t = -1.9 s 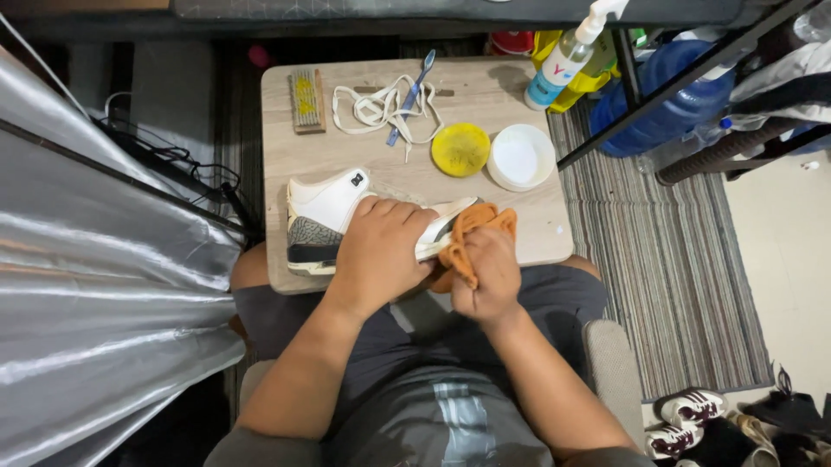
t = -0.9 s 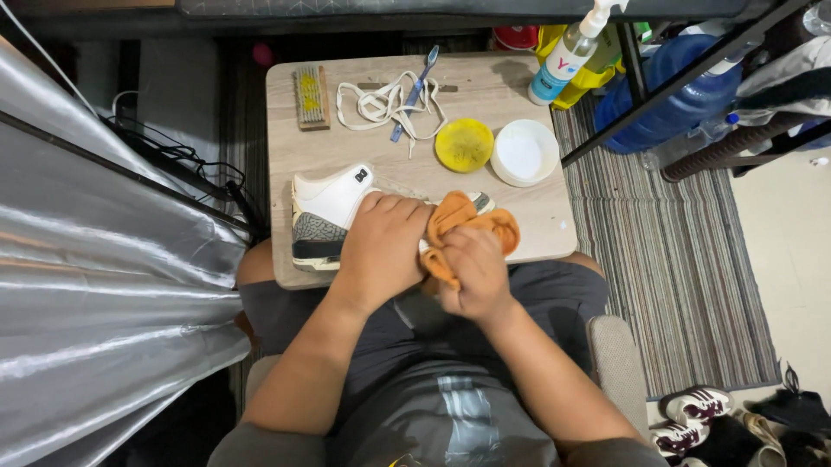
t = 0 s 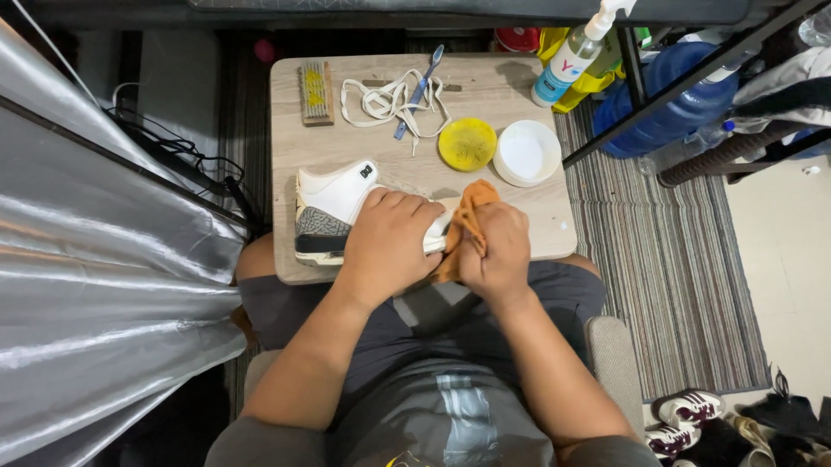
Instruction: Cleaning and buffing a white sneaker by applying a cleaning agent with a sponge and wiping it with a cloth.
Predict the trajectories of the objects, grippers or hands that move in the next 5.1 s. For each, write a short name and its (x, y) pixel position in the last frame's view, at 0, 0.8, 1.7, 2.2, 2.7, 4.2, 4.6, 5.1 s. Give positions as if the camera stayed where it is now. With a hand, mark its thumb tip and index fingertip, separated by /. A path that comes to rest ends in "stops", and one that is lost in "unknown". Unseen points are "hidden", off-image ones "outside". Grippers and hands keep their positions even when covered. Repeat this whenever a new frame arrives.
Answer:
right hand: (471, 227)/(468, 225) (438, 257)/(436, 251) (452, 255)/(449, 243) (477, 226)/(469, 227) (463, 247)/(473, 231) (474, 238)/(468, 227) (445, 257)/(441, 242) (460, 255)/(457, 244)

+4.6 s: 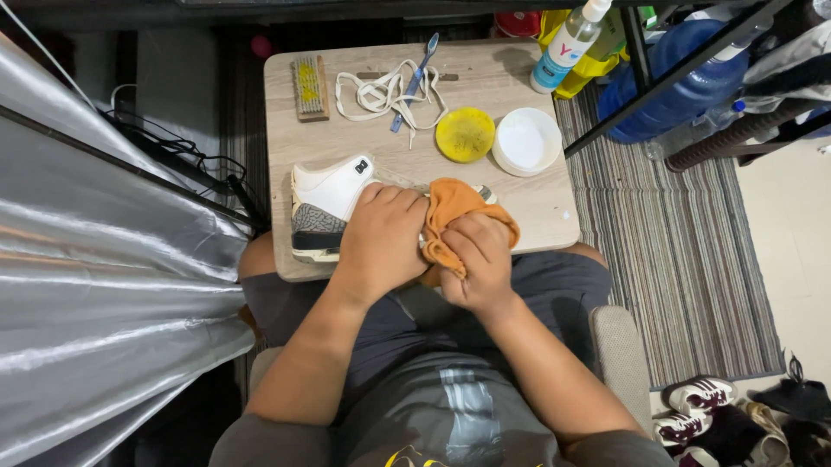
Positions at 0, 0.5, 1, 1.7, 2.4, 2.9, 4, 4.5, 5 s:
left hand: (427, 240)/(425, 215) (432, 251)/(430, 212) (442, 245)/(435, 207) (449, 243)/(438, 204) (431, 245)/(432, 208) (446, 244)/(438, 206) (452, 250)/(437, 210) (437, 244)/(429, 214) (436, 250)/(431, 215)
right hand: (442, 251)/(438, 236) (458, 248)/(455, 238) (478, 234)/(474, 225) (509, 212)/(498, 203) (456, 237)/(452, 228) (509, 187)/(489, 186) (494, 207)/(486, 204) (429, 264)/(431, 245) (433, 268)/(430, 251)

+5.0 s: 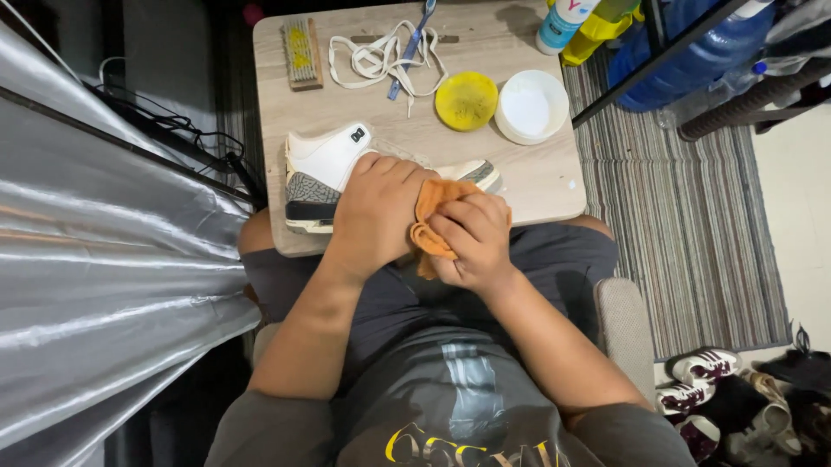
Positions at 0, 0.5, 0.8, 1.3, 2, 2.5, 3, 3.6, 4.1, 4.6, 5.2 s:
right hand: (431, 239)/(429, 222) (440, 237)/(435, 216) (435, 233)/(433, 221) (433, 218)/(441, 215) (494, 179)/(496, 177) (563, 164)/(551, 158) (508, 178)/(500, 166) (485, 201)/(480, 185) (461, 216)/(454, 206) (515, 182)/(502, 178) (519, 177)/(507, 174)

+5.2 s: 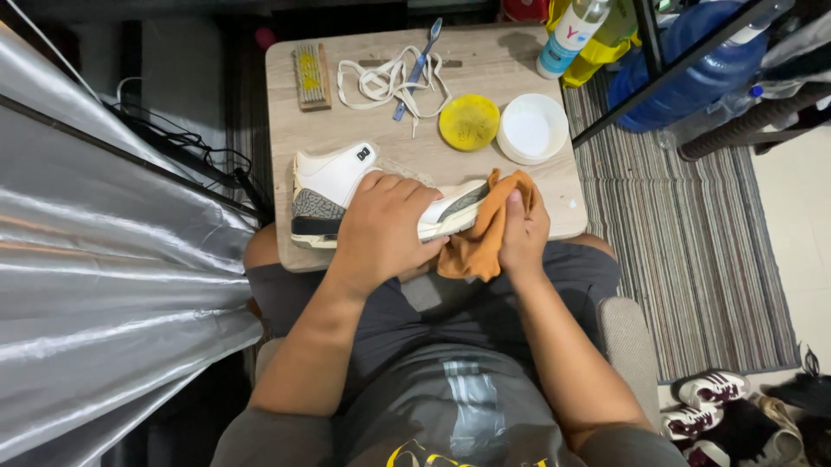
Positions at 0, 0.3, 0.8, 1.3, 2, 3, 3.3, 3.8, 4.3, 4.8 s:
right hand: (521, 196)/(510, 193) (459, 237)/(458, 225) (521, 199)/(509, 197) (524, 200)/(506, 198) (495, 223)/(493, 220) (473, 220)/(478, 207) (448, 232)/(452, 221) (441, 238)/(441, 228) (468, 220)/(471, 213) (461, 231)/(458, 220)

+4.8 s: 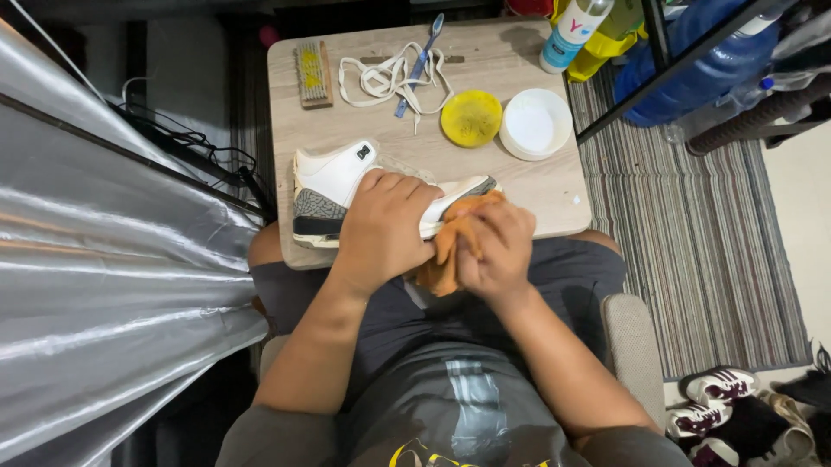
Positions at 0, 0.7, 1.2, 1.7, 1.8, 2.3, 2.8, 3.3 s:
right hand: (461, 229)/(459, 218) (441, 243)/(439, 226) (475, 213)/(477, 199) (469, 236)/(466, 228) (486, 217)/(483, 211) (461, 237)/(454, 219) (462, 232)/(458, 221) (449, 241)/(449, 230)

